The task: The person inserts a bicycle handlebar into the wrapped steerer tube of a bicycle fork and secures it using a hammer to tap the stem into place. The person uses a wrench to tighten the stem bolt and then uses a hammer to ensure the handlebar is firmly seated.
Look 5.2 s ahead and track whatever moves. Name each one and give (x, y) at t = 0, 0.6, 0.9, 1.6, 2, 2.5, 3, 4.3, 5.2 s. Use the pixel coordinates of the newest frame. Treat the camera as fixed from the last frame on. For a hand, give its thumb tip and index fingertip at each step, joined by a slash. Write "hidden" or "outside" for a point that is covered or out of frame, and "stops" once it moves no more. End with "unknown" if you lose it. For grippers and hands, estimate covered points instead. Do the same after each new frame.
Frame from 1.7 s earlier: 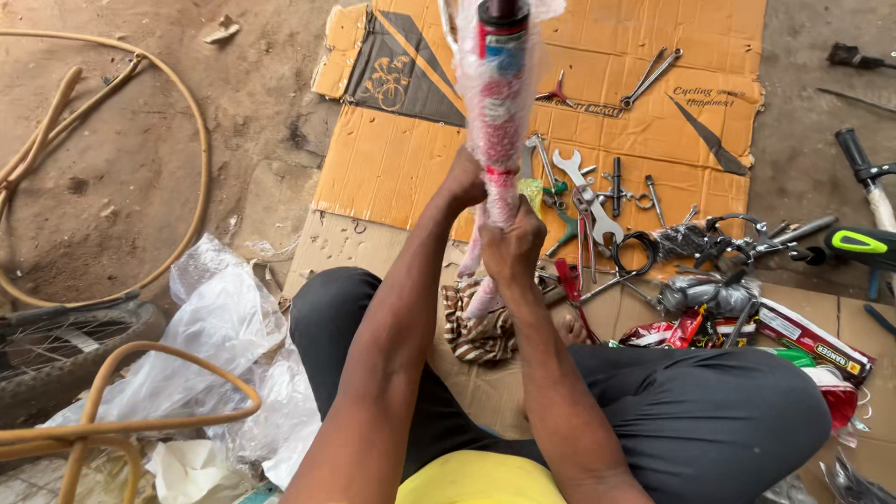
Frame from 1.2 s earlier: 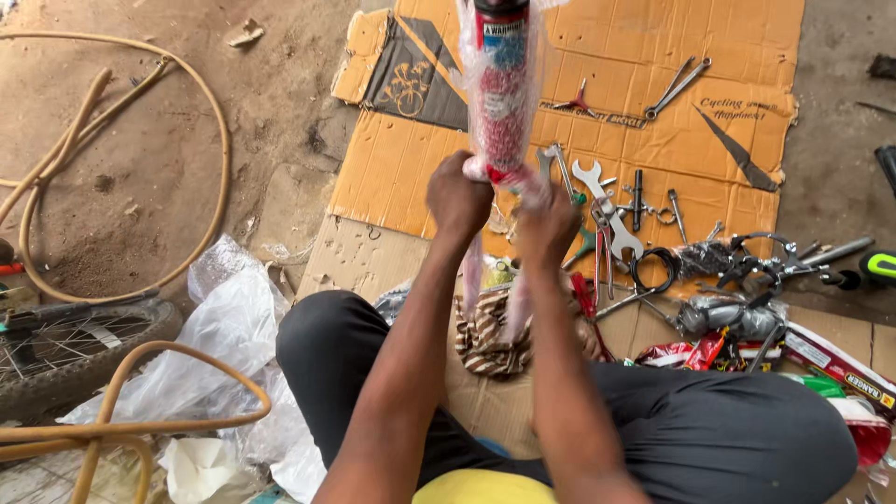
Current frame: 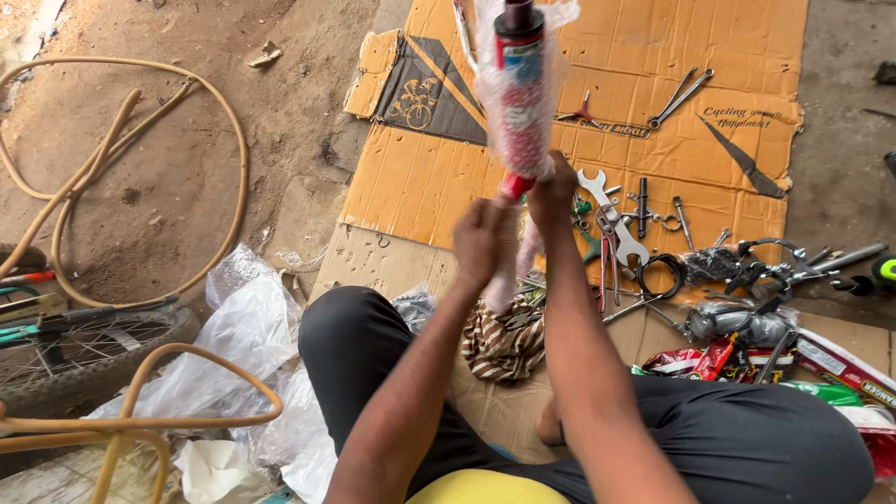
bubble-wrapped bicycle frame: (515, 77) (494, 85) (506, 76) (505, 61) (496, 102) (523, 155) (538, 113) (534, 150) (518, 58)
bubble-wrapped bicycle fork: (515, 210) (511, 237) (534, 206) (534, 191) (493, 223) (518, 260) (534, 296) (496, 245) (500, 270)
left hand: (504, 194)/(504, 206) (505, 176)/(507, 176) (549, 212)/(511, 201) (541, 199)/(513, 182) (523, 184)/(508, 175) (502, 253)/(489, 232) (588, 157)/(527, 103) (583, 58)/(544, 29) (567, 124)/(517, 64)
right hand: (509, 194)/(506, 177) (503, 219)/(530, 186) (507, 207)/(510, 172) (545, 202)/(547, 188) (500, 225)/(509, 215) (533, 266)/(531, 246) (524, 254)/(533, 234) (480, 236)/(512, 204) (504, 225)/(511, 215)

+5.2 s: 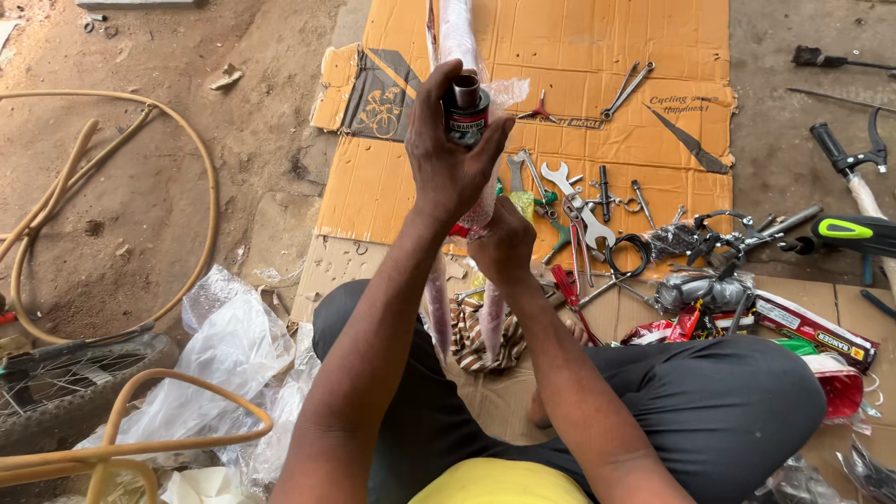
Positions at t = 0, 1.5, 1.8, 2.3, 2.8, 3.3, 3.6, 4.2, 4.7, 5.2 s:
bubble-wrapped bicycle frame: (459, 49) hidden (471, 131) (493, 123) (486, 124) (483, 132) (506, 227) (470, 150) (459, 116) (455, 121)
bubble-wrapped bicycle fork: (469, 259) (485, 255) (496, 264) (501, 267) (506, 271) (511, 275) (512, 291) (497, 289) (487, 270) (485, 283)
right hand: (469, 215)/(474, 206) (501, 267)/(485, 233) (540, 229)/(545, 221) (518, 228)/(517, 223) (521, 204)/(522, 201) (530, 191)/(528, 173) (514, 201)/(501, 191) (575, 262)/(571, 268) (574, 277)/(576, 277) (581, 249)/(584, 251)

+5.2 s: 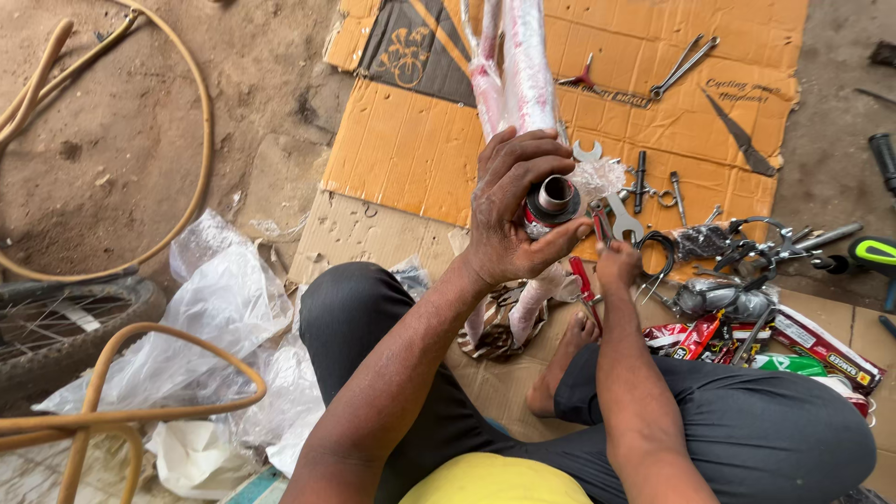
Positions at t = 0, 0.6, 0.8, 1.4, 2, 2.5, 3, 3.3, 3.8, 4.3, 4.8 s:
bubble-wrapped bicycle frame: (524, 84) (528, 94) (516, 85) (516, 92) (522, 94) (523, 91) (520, 97) (519, 90) (524, 94) (534, 101) (539, 105)
bubble-wrapped bicycle fork: (529, 294) (527, 316) (521, 309) (522, 306) (536, 318) (540, 320) (531, 321) (533, 315) (536, 315) (532, 310) (541, 310)
black headset locknut: (605, 244) (576, 209) (560, 202) (550, 201) (556, 204) (555, 210) (559, 203) (551, 194) (554, 202) (567, 200) (566, 195)
left hand: (593, 221)/(569, 163) (595, 228)/(565, 154) (589, 225)/(541, 125) (590, 222)/(540, 122) (584, 219)/(544, 133) (585, 220)/(542, 137) (580, 218)/(540, 133) (582, 216)/(538, 131) (589, 224)/(540, 126) (539, 192)/(535, 133) (523, 206)/(530, 125)
right hand: (604, 236)/(607, 239) (569, 229)/(553, 189) (565, 218)/(542, 177) (560, 212)/(541, 176) (535, 218)/(538, 191) (542, 218)/(540, 195) (537, 222)/(536, 190) (538, 211)/(544, 175) (547, 211)/(553, 156) (633, 169)/(605, 148) (636, 181)/(608, 143)

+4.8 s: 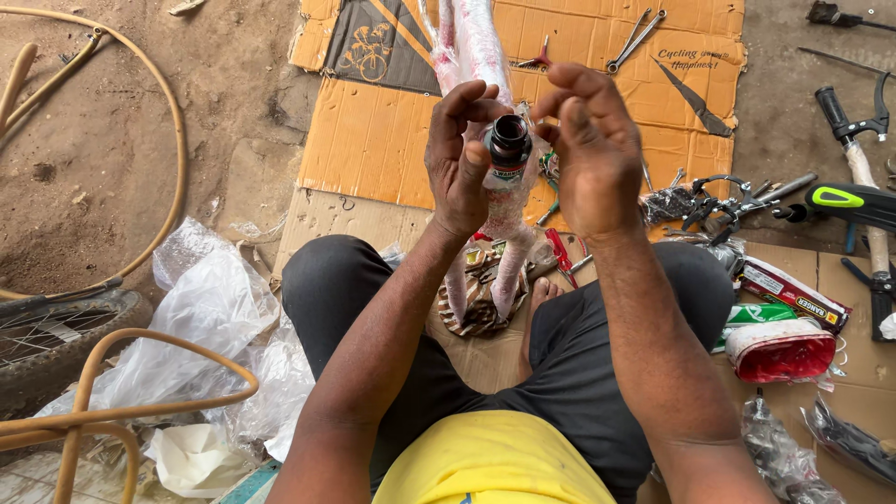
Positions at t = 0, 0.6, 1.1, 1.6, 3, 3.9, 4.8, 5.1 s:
bubble-wrapped bicycle frame: (476, 56) (481, 51) (486, 45) (476, 53) (458, 16) stops
left hand: (472, 146)/(474, 80) (445, 136)/(466, 80) (429, 137)/(466, 84) (428, 133)/(467, 82) (429, 125)/(472, 84) stops
right hand: (565, 111)/(541, 85) (487, 146)/(498, 102) (486, 140)/(493, 105) (493, 139)/(486, 117) (481, 148)/(496, 93) (482, 153)/(497, 110) (469, 152)/(485, 106) (481, 161)/(478, 121)

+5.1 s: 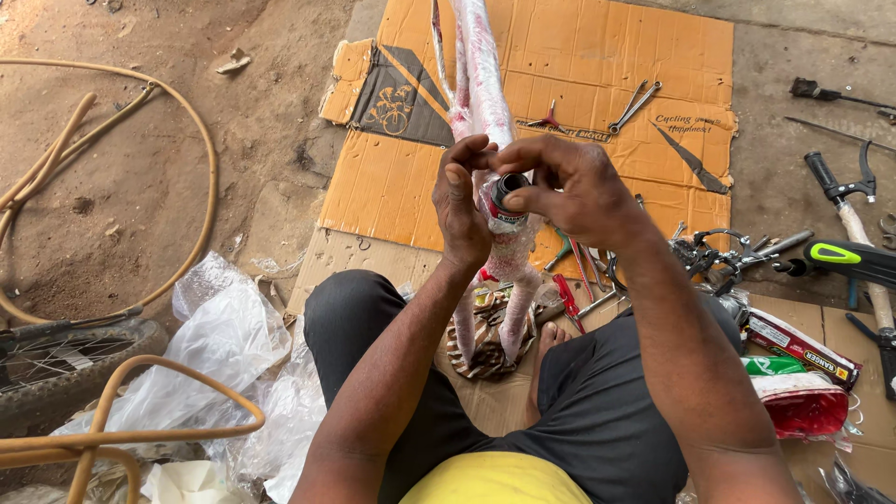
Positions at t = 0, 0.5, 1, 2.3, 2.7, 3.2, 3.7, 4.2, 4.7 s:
bubble-wrapped bicycle frame: (483, 91) (481, 93) (485, 99) (491, 115) (493, 106) (486, 120) (477, 121) (475, 121) (469, 114)
bubble-wrapped bicycle fork: (504, 283) (506, 282) (505, 287) (511, 259) (519, 223) (502, 270) (489, 290) (477, 303) hidden
large flat double-ended wrench: hidden hidden hidden (575, 215) (572, 199) (666, 135) (614, 126) (614, 148) (439, 291)
left hand: (446, 171)/(479, 141) (448, 171)/(482, 138) (448, 173)/(481, 141) (544, 194)/(515, 166) (532, 191)/(510, 151) (535, 209)/(518, 175) (539, 218)/(518, 176) (535, 223)/(519, 180) (535, 218)/(511, 175)
right hand: (494, 202)/(492, 171) (499, 202)/(500, 160) (491, 200)/(489, 161) (588, 203)/(596, 198) (587, 236)/(596, 230) (647, 161)/(637, 161) (635, 76)/(629, 62) (635, 111)/(635, 99) (405, 293)/(404, 279)

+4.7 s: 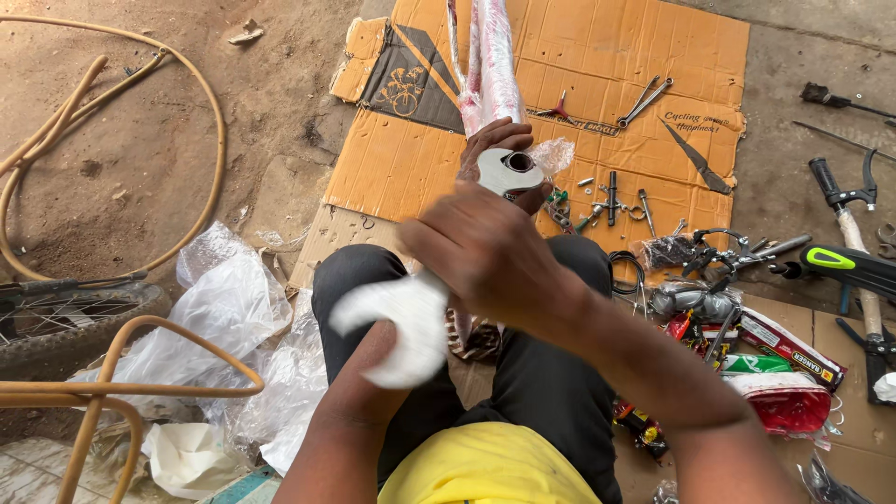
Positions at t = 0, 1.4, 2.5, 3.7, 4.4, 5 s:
bubble-wrapped bicycle frame: (494, 77) (485, 71) (489, 73) (489, 77) (487, 93) (483, 96)
large flat double-ended wrench: (455, 245) (598, 91) (586, 95) (639, 238) (573, 94) (596, 111)
black headset locknut: (518, 164) (509, 160) (499, 155) (510, 163) (506, 154) (498, 154)
left hand: (552, 187)/(531, 142) (536, 180)/(522, 143) (526, 177)/(513, 144) (540, 186)/(492, 135) (512, 257)/(490, 239) (511, 259)/(487, 244)
right hand: (422, 244)/(422, 228) (588, 34)/(596, 35) (630, 30)/(600, 38) (680, 268)/(696, 237) (622, 22)/(597, 28) (654, 60)/(629, 63)

